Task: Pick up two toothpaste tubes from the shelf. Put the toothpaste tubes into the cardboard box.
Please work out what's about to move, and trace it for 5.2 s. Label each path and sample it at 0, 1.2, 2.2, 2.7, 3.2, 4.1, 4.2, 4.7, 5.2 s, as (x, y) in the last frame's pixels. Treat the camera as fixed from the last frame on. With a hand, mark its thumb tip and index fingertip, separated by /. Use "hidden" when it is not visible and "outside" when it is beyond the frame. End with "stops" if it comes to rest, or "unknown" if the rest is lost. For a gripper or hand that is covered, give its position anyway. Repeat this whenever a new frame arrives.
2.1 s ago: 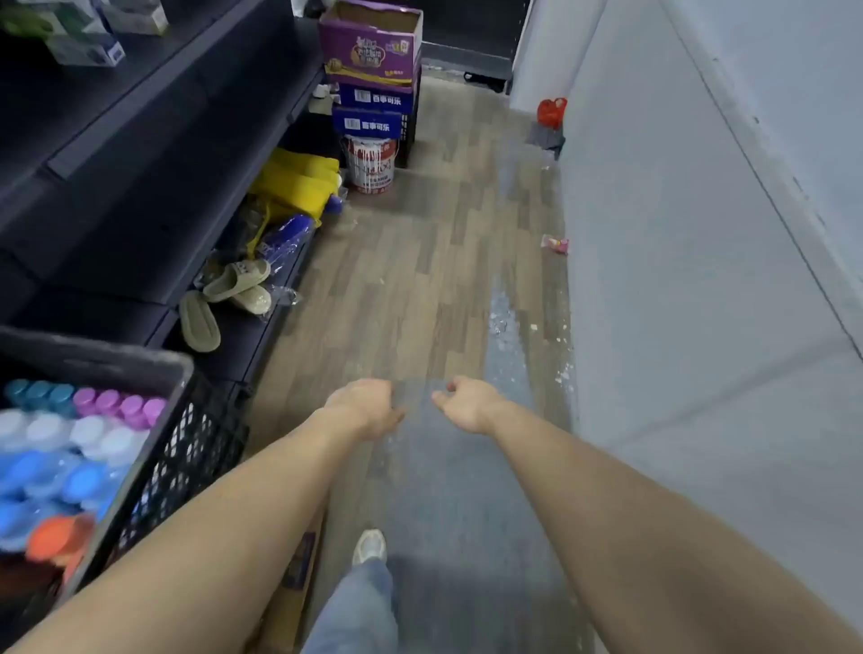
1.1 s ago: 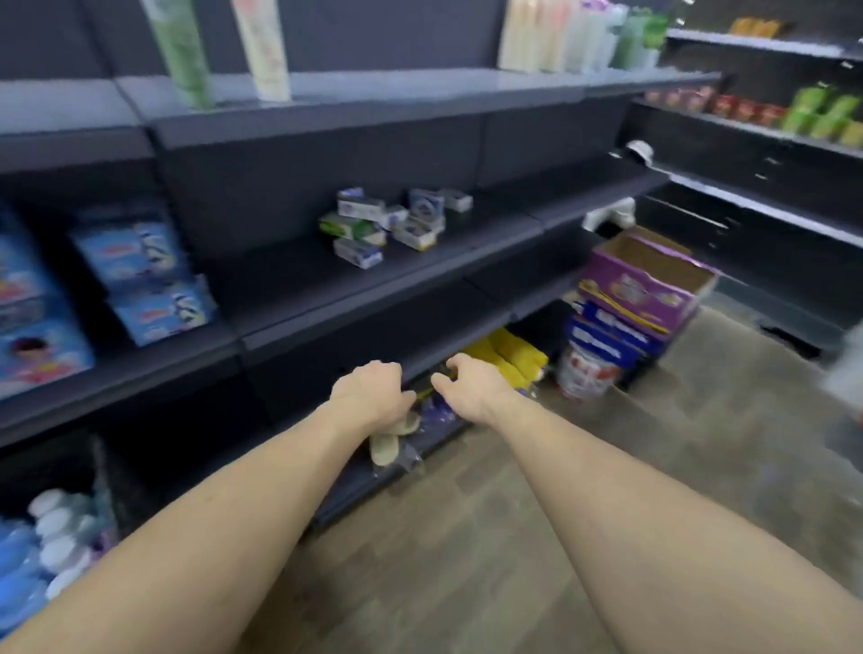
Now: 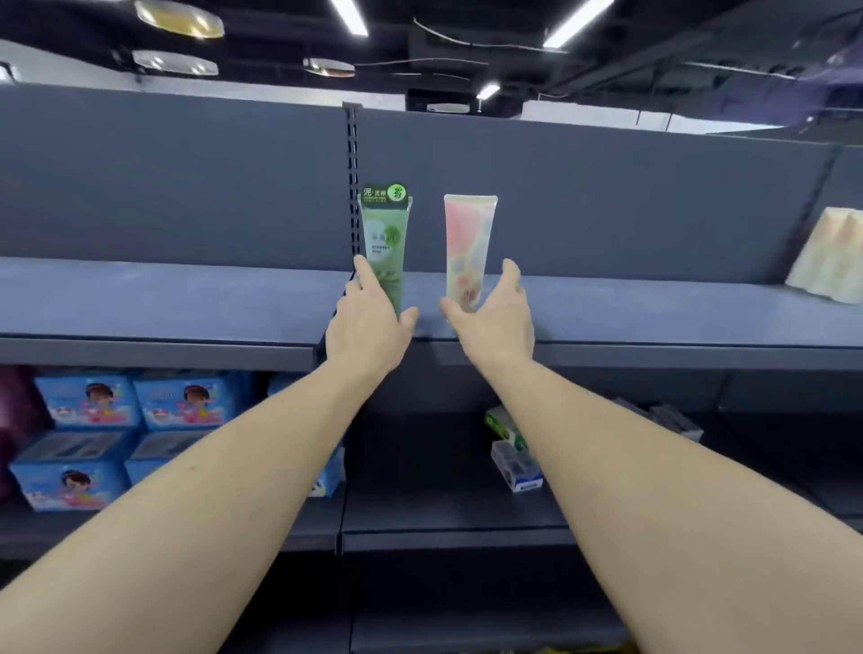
green tube with dark green top label: (384, 249) (742, 496) hidden hidden hidden outside outside outside outside
pink and white tube with pastel circles: (468, 252) outside hidden hidden hidden hidden hidden outside outside
left hand: (411, 306)/(356, 251) (752, 581)/(709, 480) unknown
right hand: (450, 296)/(510, 261) outside unknown

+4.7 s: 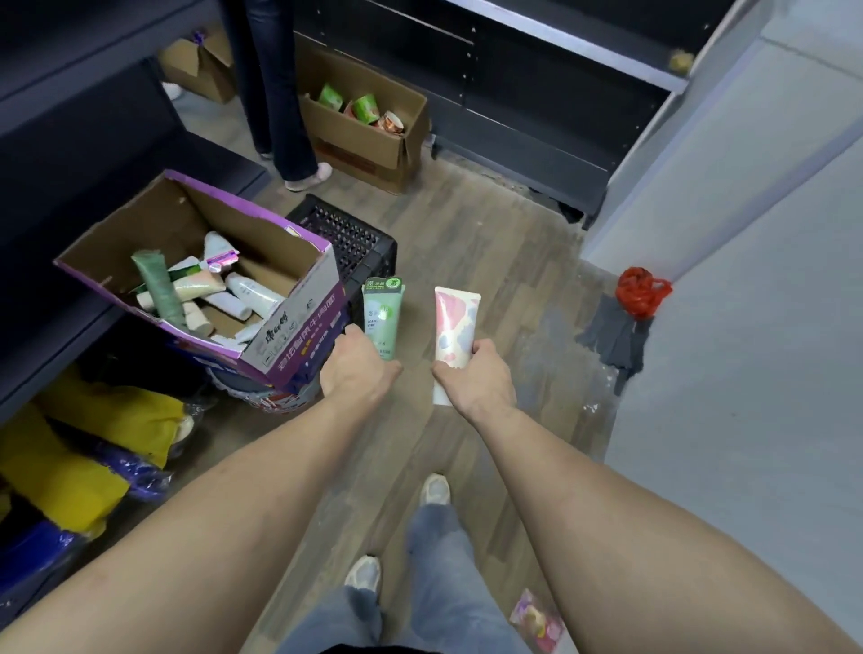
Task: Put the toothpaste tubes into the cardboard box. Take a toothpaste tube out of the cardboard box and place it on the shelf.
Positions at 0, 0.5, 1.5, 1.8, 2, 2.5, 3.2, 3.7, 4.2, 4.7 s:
green tube with dark green top label: (382, 320) (261, 291) (105, 267) (29, 215) outside outside hidden hidden hidden hidden
pink and white tube with pastel circles: (453, 340) (323, 263) (166, 217) (109, 169) (47, 119) outside hidden hidden hidden hidden
left hand: (396, 362)/(358, 342) (300, 319)/(260, 324) (161, 277)/(114, 299) (106, 229)/(46, 251) (44, 183)/outside outside unknown
right hand: (440, 362)/(465, 355) (328, 290)/(344, 273) (186, 241)/(193, 225) (129, 198)/(140, 179) (76, 154)/(86, 133) outside unknown

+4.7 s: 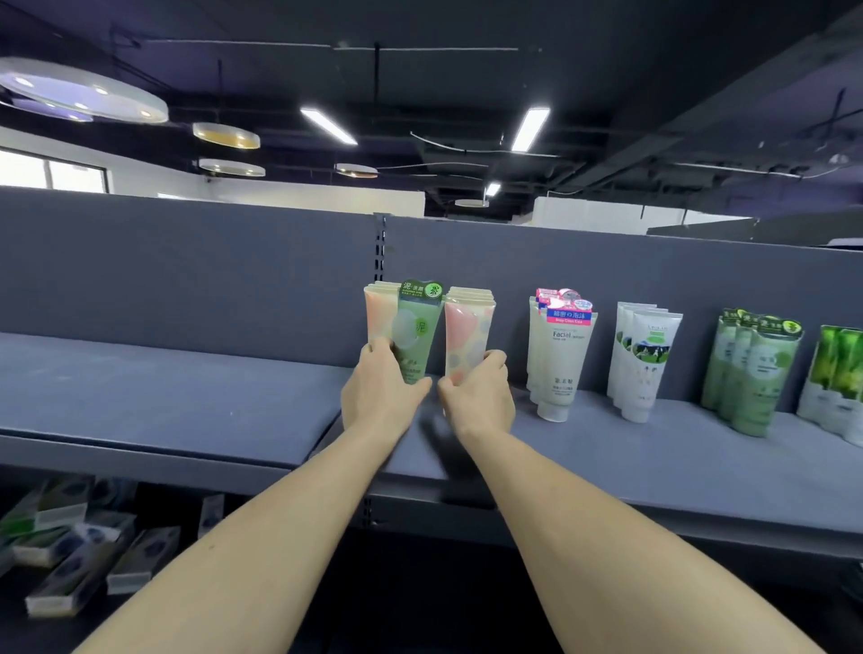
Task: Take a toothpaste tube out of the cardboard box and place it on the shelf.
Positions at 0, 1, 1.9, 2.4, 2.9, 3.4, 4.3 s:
green tube with dark green top label: (417, 333) (463, 348) (728, 448) (789, 408) (802, 381) (767, 366) (764, 381)
left hand: (427, 377)/(394, 352) (478, 407)/(434, 372) (822, 557)/(720, 498) (854, 478)/(786, 442) (859, 431)/(799, 406) (811, 413)/(761, 390) (806, 447)/(780, 431)
right hand: (449, 375)/(480, 368) (530, 397)/(561, 402) outside/(853, 530) outside outside/(858, 428) (829, 418)/(817, 410) outside

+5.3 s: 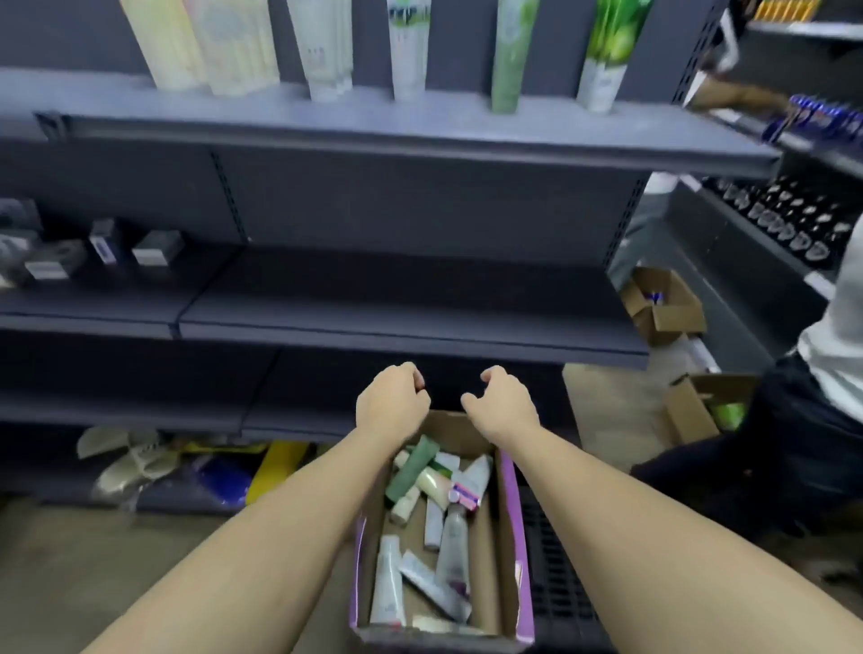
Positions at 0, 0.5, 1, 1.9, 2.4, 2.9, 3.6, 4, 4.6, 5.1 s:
white tube with green cow picture: (434, 522) (434, 522) (434, 522) (431, 520) (412, 499) (411, 495) (416, 463) (433, 394) (435, 148) (344, 13)
white facial wash tube with pink and blue label: (453, 550) (453, 550) (453, 550) (457, 545) (450, 503) (450, 504) (463, 462) (503, 401) (587, 153) (531, 13)
left hand: (417, 390)/(421, 384) (411, 475)/(413, 473) (415, 528)/(408, 517) (440, 529)/(425, 538) (424, 523)/(403, 516) (428, 516)/(410, 520) (428, 488)/(409, 480) (446, 417)/(425, 402) (458, 190)/(427, 183) (379, 71)/(342, 66)
right hand: (469, 393)/(485, 375) (452, 488)/(465, 481) (445, 539)/(466, 533) (452, 530)/(469, 520) (450, 497)/(471, 497) (473, 490)/(465, 514) (450, 488)/(482, 478) (477, 431)/(518, 416) (532, 202)/(603, 186) (473, 94)/(551, 71)

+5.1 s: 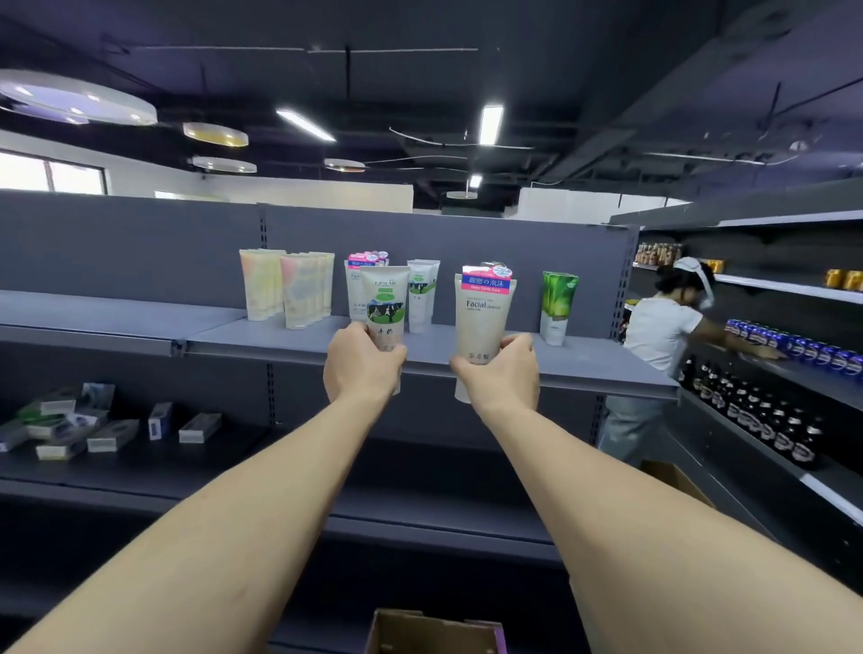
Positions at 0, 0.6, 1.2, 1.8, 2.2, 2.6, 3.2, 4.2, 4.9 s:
white tube with green cow picture: (386, 321) (379, 290) (414, 295) stops
white facial wash tube with pink and blue label: (481, 328) (437, 296) (445, 298) (449, 298) (449, 300) (427, 298) (347, 296) stops
left hand: (401, 345)/(381, 340) (391, 312)/(378, 306) (423, 315)/(410, 309) (425, 312)/(412, 307) (426, 313)/(410, 308) (389, 314)/(384, 308) (307, 314)/(315, 317) (322, 310)/(328, 312) (349, 335)/(352, 332)
right hand: (454, 357)/(498, 347) (418, 319)/(451, 312) (431, 315)/(456, 307) (432, 314)/(457, 308) (432, 317)/(457, 310) (410, 315)/(435, 306) (328, 314)/(357, 307) (334, 311)/(367, 311) (385, 349)/(391, 350)

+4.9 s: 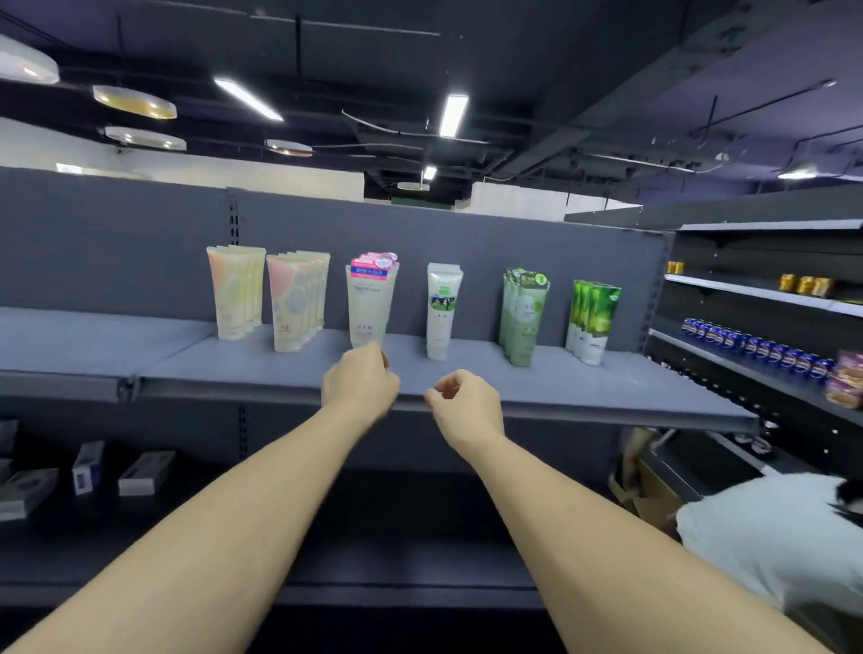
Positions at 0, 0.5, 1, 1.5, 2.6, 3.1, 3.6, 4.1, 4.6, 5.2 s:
white tube with green cow picture: hidden outside outside outside outside outside outside outside (532, 634) (558, 465)
white facial wash tube with pink and blue label: hidden outside outside outside outside outside outside outside (493, 643) (517, 465)
left hand: (383, 370)/(382, 364) (502, 592)/(501, 588) outside outside outside outside outside outside outside (493, 491)/(455, 475)
right hand: (433, 388)/(438, 388) (513, 625)/(521, 591) outside outside outside outside outside outside outside/(533, 639) (532, 491)/(554, 469)

